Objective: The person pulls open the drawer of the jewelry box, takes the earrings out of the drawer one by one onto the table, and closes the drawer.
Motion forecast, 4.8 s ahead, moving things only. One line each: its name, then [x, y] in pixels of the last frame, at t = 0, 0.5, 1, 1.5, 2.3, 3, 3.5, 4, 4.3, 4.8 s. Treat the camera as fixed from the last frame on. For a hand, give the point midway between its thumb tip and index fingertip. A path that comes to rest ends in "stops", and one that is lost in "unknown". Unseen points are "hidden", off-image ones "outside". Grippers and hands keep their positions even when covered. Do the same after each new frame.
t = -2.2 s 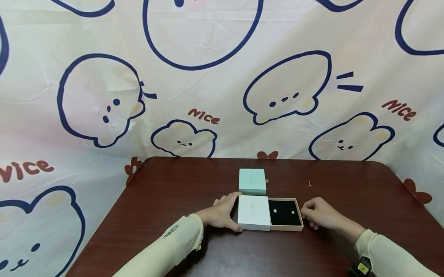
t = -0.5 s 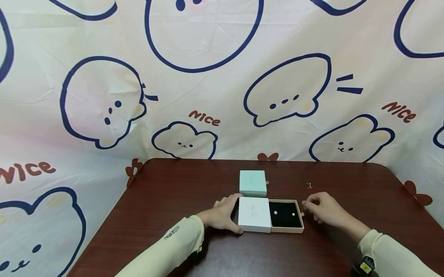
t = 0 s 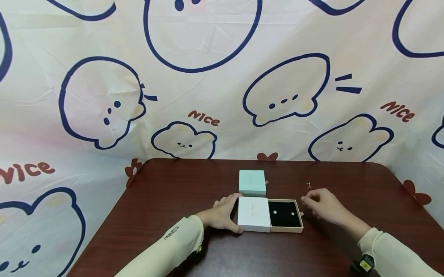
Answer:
right hand: [297, 202] [293, 199] [288, 203] [283, 206] [275, 211] [271, 215] stops

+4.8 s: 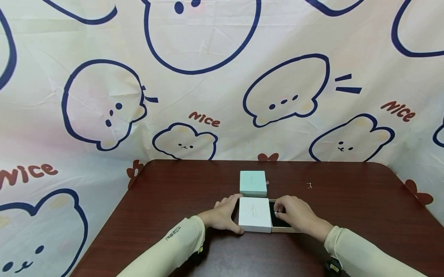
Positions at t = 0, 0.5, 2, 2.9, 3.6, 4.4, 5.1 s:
pearl stud earring: [276, 212] [276, 212] [281, 208] [285, 206] [288, 204] [293, 201] [298, 199]
right hand: [271, 214] [272, 213] [276, 209] [281, 207] [284, 204] [288, 202] [294, 199]

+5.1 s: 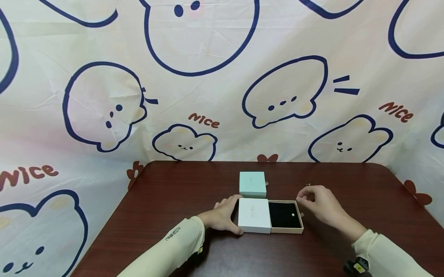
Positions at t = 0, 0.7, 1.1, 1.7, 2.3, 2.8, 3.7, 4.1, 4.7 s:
pearl stud earring: [298, 199] [305, 200] [310, 201] [313, 204] stops
right hand: [293, 199] [301, 200] [306, 202] [309, 204] [310, 206] [311, 206] stops

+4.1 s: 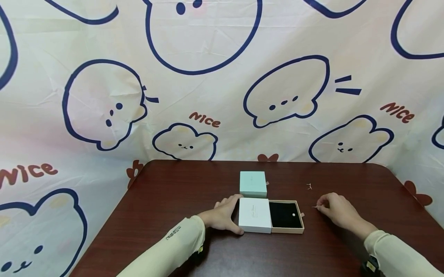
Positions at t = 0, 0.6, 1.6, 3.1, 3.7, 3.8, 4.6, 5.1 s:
pearl stud earring: [317, 206] [316, 206] [316, 206] [306, 205] [306, 205] [306, 205] hidden hidden
right hand: [314, 208] [314, 208] [312, 208] [307, 207] [301, 207] [300, 208] [294, 212] [291, 214]

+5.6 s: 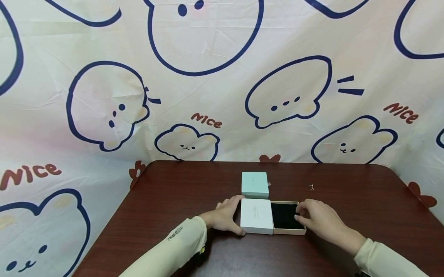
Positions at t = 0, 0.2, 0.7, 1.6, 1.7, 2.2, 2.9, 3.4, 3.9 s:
pearl stud earring: [296, 215] [296, 215] [296, 215] [296, 215] [296, 215] [296, 214] [297, 211] [301, 209] [303, 206]
right hand: [291, 217] [291, 217] [290, 218] [291, 217] [291, 217] [292, 216] [292, 213] [295, 210] [298, 208]

